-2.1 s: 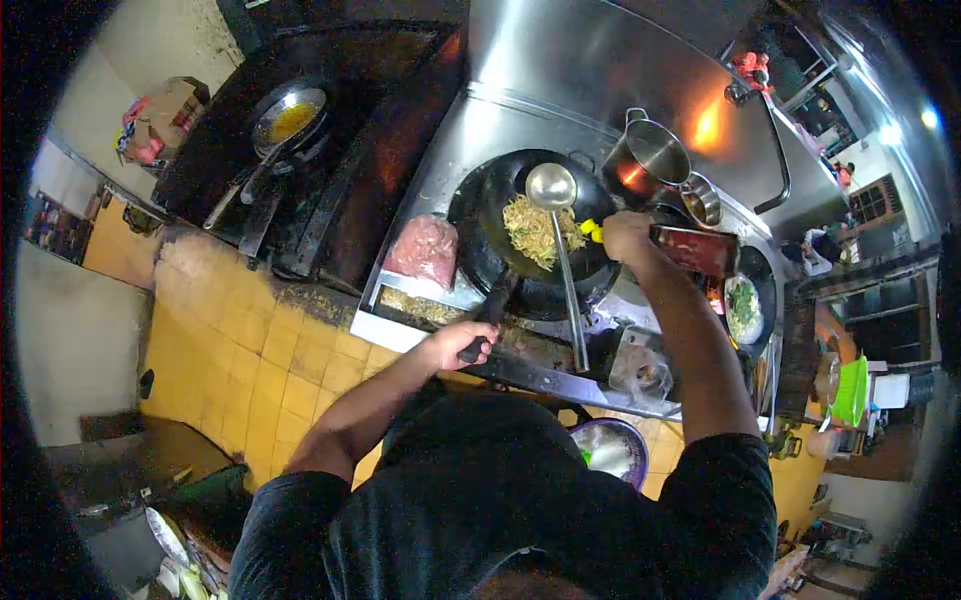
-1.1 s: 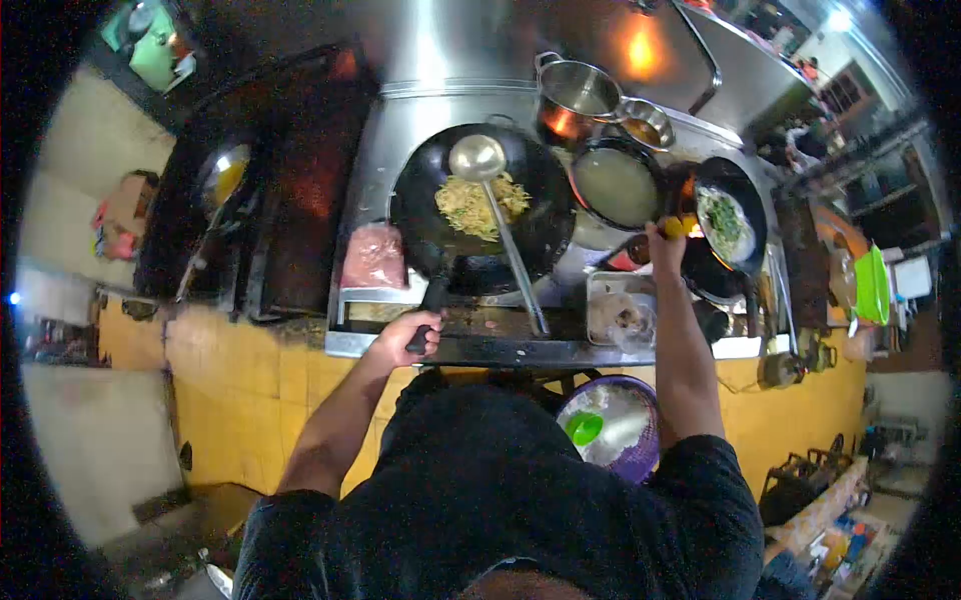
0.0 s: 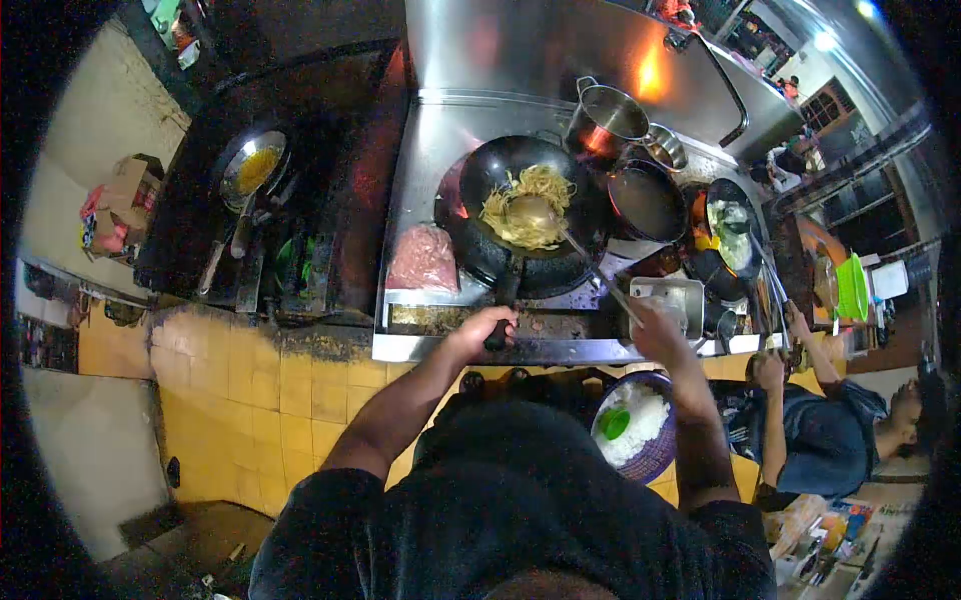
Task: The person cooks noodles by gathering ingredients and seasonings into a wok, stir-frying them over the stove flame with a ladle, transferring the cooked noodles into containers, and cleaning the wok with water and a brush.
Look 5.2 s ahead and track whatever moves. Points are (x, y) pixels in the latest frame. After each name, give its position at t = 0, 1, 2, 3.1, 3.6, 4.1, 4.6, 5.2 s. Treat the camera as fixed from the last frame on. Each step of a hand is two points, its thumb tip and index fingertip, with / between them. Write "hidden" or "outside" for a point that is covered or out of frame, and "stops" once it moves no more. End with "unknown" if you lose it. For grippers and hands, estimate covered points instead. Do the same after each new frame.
black wok with long handle: (529, 204) (534, 236) (562, 220) (663, 594) (758, 563) (827, 495) (863, 411) (879, 365)
long steel ladle: (581, 255) (601, 295) (573, 291) outside (719, 595) (795, 522) (840, 446) (877, 373)
left hand: (514, 311)/(513, 317) (523, 384)/(522, 381) (521, 337)/(521, 335) outside (706, 581)/(700, 570) (799, 511)/(795, 506) (842, 443)/(840, 440) (870, 407)/(867, 403)
right hand: (618, 319)/(615, 299) (664, 373)/(650, 328) (600, 398)/(611, 366) outside outside (775, 558)/(785, 552) (829, 485)/(835, 477) (874, 398)/(877, 389)

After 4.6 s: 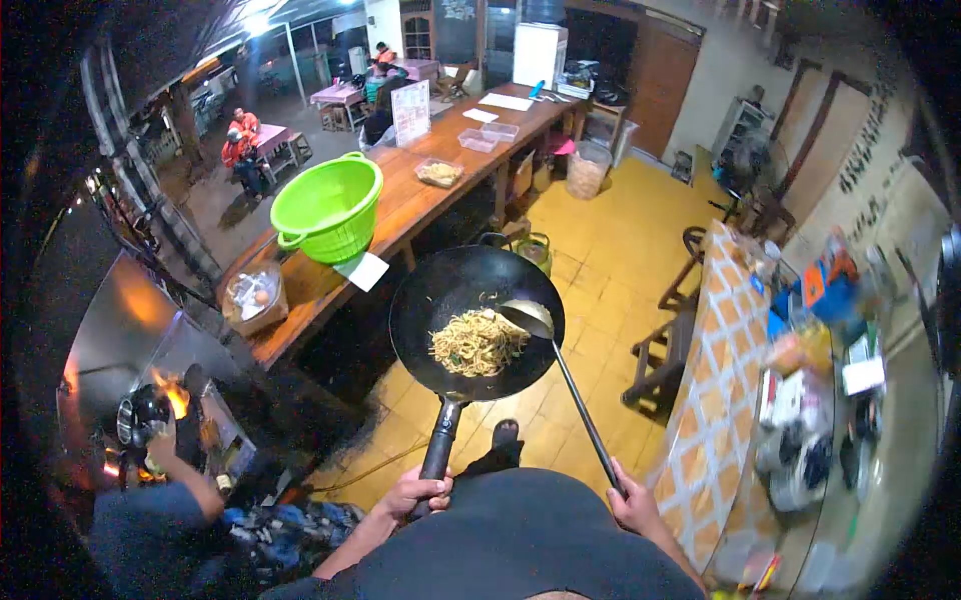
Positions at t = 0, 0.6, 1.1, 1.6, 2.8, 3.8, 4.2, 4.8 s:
black wok with long handle: (478, 322) (498, 168) (459, 128) (447, 111) (472, 104) stops
long steel ladle: (572, 387) (568, 146) (516, 135) (504, 113) (492, 113) (500, 121) (495, 120) (492, 112)
left hand: (442, 483)/(448, 470) (539, 253)/(533, 253) (547, 178)/(534, 182) (521, 144)/(510, 149) (548, 130)/(537, 133) stops
right hand: (609, 492)/(616, 457) (597, 185)/(588, 170) (535, 152)/(529, 146) (554, 127)/(542, 120) (525, 112)/(514, 109) (536, 124)/(525, 118) (534, 123)/(524, 118) (528, 121)/(518, 113)

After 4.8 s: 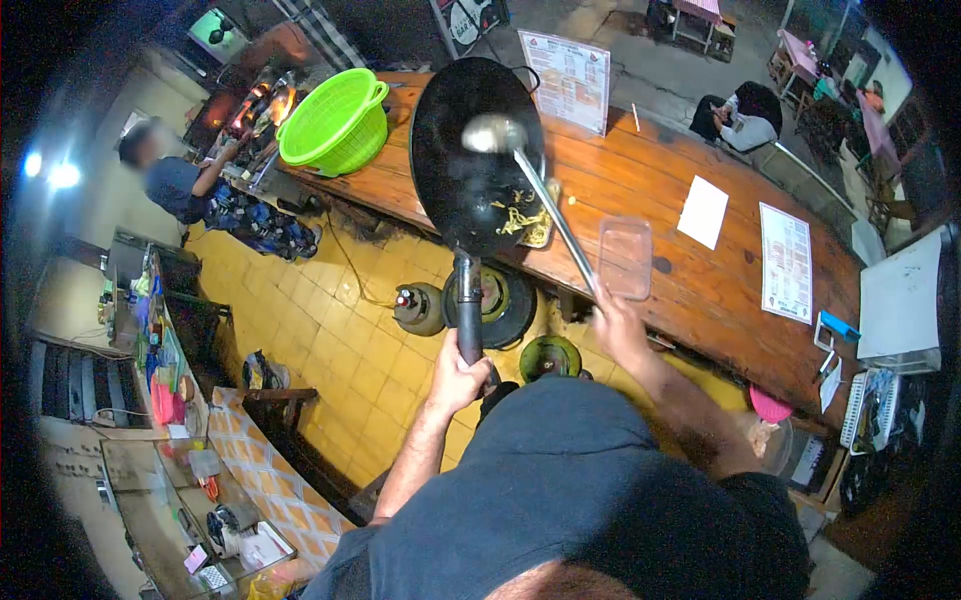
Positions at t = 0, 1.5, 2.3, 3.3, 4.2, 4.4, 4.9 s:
black wok with long handle: (476, 156) (476, 157) (345, 235) (202, 357) (154, 288) (152, 269) (152, 230)
long steel ladle: (551, 210) (571, 200) (576, 270) (249, 300) (166, 264) (162, 252) (164, 210)
left hand: (488, 355)/(473, 337) (490, 359)/(473, 339) (396, 409)/(386, 391) (232, 409)/(237, 405) (166, 316)/(169, 313) (162, 299)/(165, 295) (157, 258)/(160, 257)
right hand: (605, 306)/(601, 275) (637, 302)/(630, 271) (609, 371)/(615, 336) (268, 331)/(268, 319) (168, 271)/(172, 268) (164, 259)/(168, 257) (164, 221)/(167, 217)

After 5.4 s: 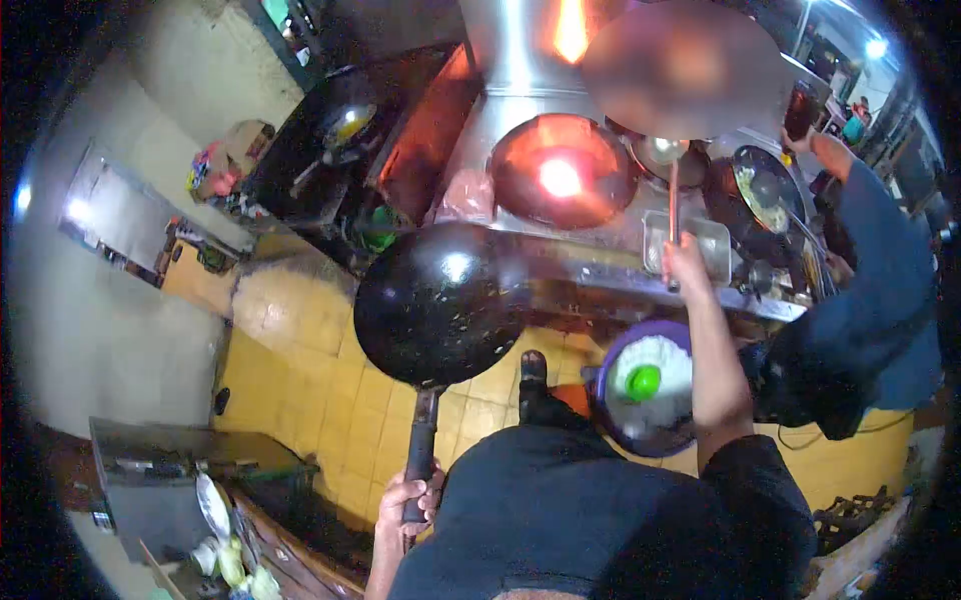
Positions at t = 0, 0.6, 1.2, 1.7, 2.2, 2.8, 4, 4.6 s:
black wok with long handle: (441, 303) (531, 126) (540, 128) (557, 138) (542, 138) (550, 141) (587, 137) (549, 131)
long steel ladle: (673, 202) (653, 163) (592, 155) (597, 178) (563, 182) (620, 259) stops
bamboo wok brush: hidden hidden hidden hidden hidden hidden (818, 297) (586, 158)
left hand: (421, 481)/(433, 465) (493, 206)/(499, 207) (523, 214)/(524, 218) (537, 241)/(539, 242) (514, 240)/(521, 248) (499, 221)/(508, 224) (532, 226)/(528, 234) (537, 222)/(540, 227)
right hand: (666, 243)/(668, 239) (654, 163)/(651, 167) (580, 187)/(590, 183) (604, 221)/(610, 207) (566, 199)/(563, 198) (579, 323)/(604, 304) (805, 313)/(802, 321) (597, 175)/(600, 172)

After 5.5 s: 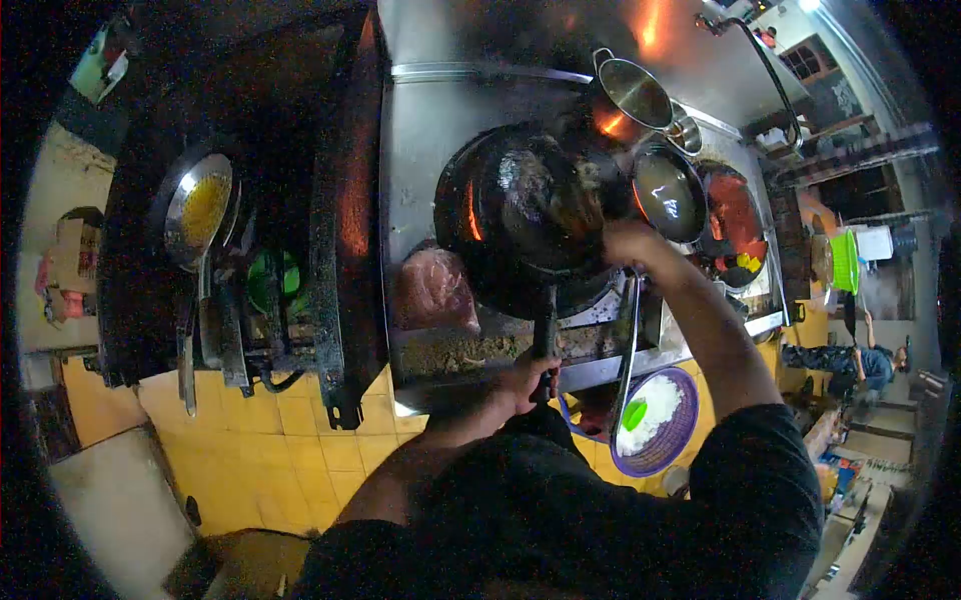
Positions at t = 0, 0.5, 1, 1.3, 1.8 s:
black wok with long handle: (547, 202) (560, 220) (622, 236) (644, 253) (629, 240)
bamboo wok brush: (586, 219) (615, 259) (703, 277) (656, 318) (667, 339)
left hand: (558, 359)/(555, 361) (539, 359)/(533, 368) (538, 403)/(529, 392) (557, 419)/(543, 405) (536, 412)/(522, 391)
right hand: (597, 246)/(599, 237) (642, 281)/(635, 273) (706, 336)/(713, 300) (664, 363)/(663, 332) (680, 383)/(675, 363)

